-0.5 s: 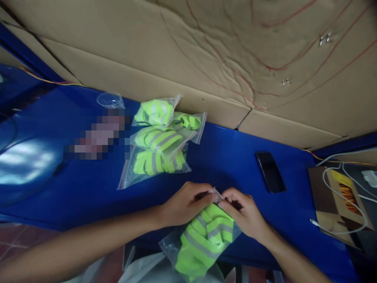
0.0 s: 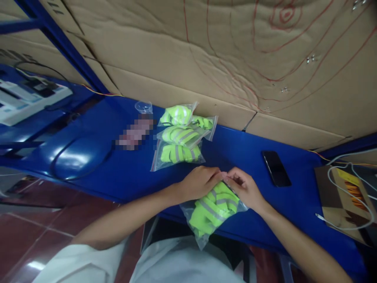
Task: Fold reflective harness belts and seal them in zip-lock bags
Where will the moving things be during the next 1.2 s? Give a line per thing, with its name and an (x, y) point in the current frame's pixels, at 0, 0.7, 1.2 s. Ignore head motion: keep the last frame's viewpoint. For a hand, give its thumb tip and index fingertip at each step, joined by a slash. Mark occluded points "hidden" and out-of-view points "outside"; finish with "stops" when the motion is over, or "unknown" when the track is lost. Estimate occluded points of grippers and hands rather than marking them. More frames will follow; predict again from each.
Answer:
zip-lock bag with neon reflective harness: (213, 211) (263, 143) (265, 143)
zip-lock bag with neon harness and black buckle: (202, 124) (202, 124) (211, 121)
left hand: (223, 174)/(219, 181) (186, 195)/(186, 199) (189, 196)/(189, 200)
right hand: (225, 178)/(229, 183) (269, 129)/(270, 130) (222, 118)/(226, 125)

